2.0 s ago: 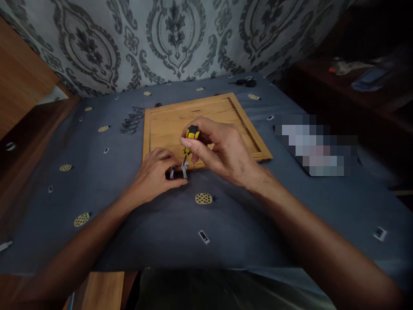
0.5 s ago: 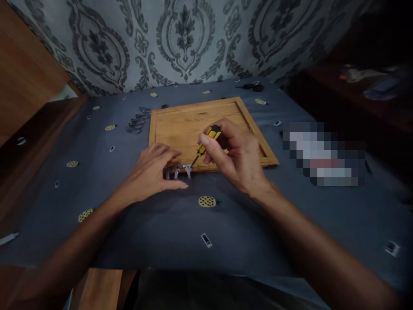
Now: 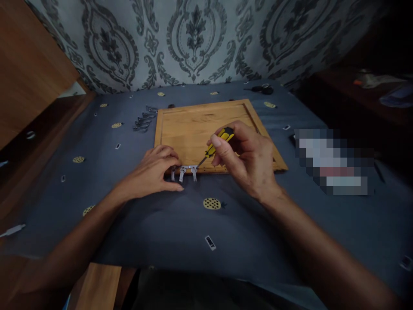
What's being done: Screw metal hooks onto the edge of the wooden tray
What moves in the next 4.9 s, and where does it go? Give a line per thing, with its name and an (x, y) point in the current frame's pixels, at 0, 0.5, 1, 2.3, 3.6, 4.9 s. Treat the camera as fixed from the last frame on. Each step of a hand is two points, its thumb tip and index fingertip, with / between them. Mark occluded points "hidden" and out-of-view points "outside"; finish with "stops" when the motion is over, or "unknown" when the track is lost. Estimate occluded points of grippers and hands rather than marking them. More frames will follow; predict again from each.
yellow and black screwdriver: (212, 149) (212, 149) (212, 149) (193, 151) (184, 154) (184, 153)
right hand: (208, 139)/(215, 146) (207, 140)/(214, 146) (206, 140)/(213, 146) (191, 141)/(196, 147) (173, 153)/(190, 154) (172, 154)/(182, 150)

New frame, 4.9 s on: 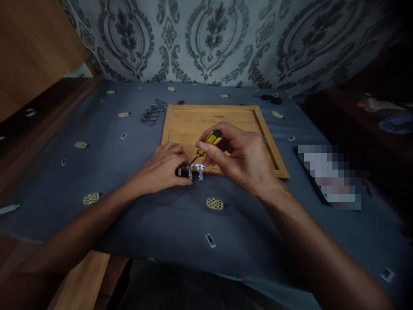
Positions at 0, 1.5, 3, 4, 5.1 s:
yellow and black screwdriver: (203, 150) (206, 149) (225, 143) (226, 139) (221, 143)
left hand: (192, 181)/(187, 170) (193, 181)/(187, 169) (184, 161)/(181, 164) (161, 135)/(159, 146) (144, 125)/(140, 118)
right hand: (192, 150)/(200, 147) (198, 146)/(204, 144) (222, 134)/(225, 138) (229, 128)/(231, 132) (228, 139)/(226, 138)

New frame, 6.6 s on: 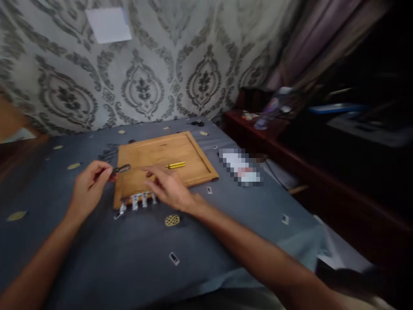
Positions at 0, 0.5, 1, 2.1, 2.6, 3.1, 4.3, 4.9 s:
silver metal hook: (121, 170) (136, 182) (136, 186) (158, 168) (160, 168) (161, 167) (162, 192) (163, 192)
left hand: (113, 169)/(113, 171) (128, 178)/(128, 180) (132, 179)/(133, 182) (123, 173)/(124, 175) (147, 289)/(161, 267) (226, 264)/(238, 255) (146, 180)/(154, 179) (137, 166)/(142, 176)
right hand: (146, 181)/(140, 173) (138, 188)/(135, 181) (145, 190)/(146, 193) (159, 171)/(166, 175) (160, 173)/(167, 176) (160, 171)/(167, 174) (159, 197)/(165, 199) (160, 197)/(167, 200)

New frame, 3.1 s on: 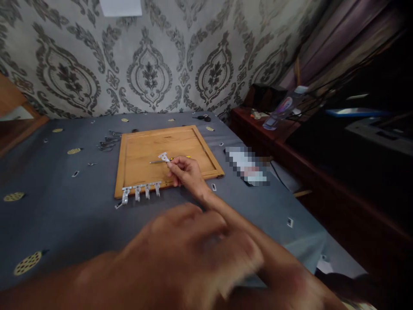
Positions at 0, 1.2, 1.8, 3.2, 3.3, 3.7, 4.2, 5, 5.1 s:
silver metal hook: (165, 158) (164, 185) stops
left hand: (244, 271)/(256, 261) (148, 172)/(157, 172) (140, 155)/(144, 167) (167, 208)/(163, 185) (168, 205)/(163, 186) (170, 205)/(162, 187) (170, 205)/(163, 187) (169, 195)/(163, 187) (169, 194)/(164, 186)
right hand: (164, 163)/(170, 167) (161, 190)/(167, 193) (162, 190)/(169, 194) (162, 191)/(168, 195) (162, 191)/(168, 195) (161, 190)/(168, 196) stops

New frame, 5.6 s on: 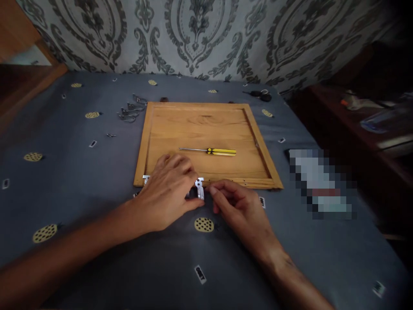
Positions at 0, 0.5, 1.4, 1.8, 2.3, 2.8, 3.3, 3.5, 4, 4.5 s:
left hand: (201, 200)/(194, 187) (202, 200)/(194, 185) (202, 199)/(194, 186) (201, 201)/(195, 184) (198, 203)/(193, 185) (200, 202)/(196, 183) (200, 185)/(194, 168) (167, 143)/(166, 160) (169, 154)/(168, 153) (193, 183)/(189, 175)
right hand: (208, 186)/(207, 197) (209, 190)/(197, 184) (209, 194)/(196, 187) (207, 195)/(197, 188) (207, 196)/(199, 192) (207, 196)/(200, 194) (207, 196)/(201, 195) (207, 197)/(202, 198) (210, 199)/(203, 197) (209, 199)/(202, 197)

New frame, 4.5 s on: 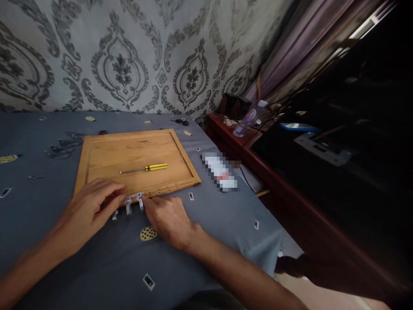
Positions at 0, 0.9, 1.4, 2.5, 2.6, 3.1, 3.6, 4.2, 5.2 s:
left hand: (125, 195)/(126, 191) (169, 290)/(167, 290) (167, 286)/(166, 288) (164, 284)/(170, 287) (164, 284)/(170, 286) (164, 285)/(168, 289) (153, 267)/(166, 266) (156, 266)/(163, 266) (153, 271)/(161, 272)
right hand: (150, 207)/(146, 208) (147, 204)/(147, 209) (146, 204)/(147, 208) (147, 206)/(146, 207) (147, 206)/(145, 208) (147, 207)/(145, 208) (149, 209)/(142, 205) (150, 208)/(141, 201) (148, 207)/(144, 207)

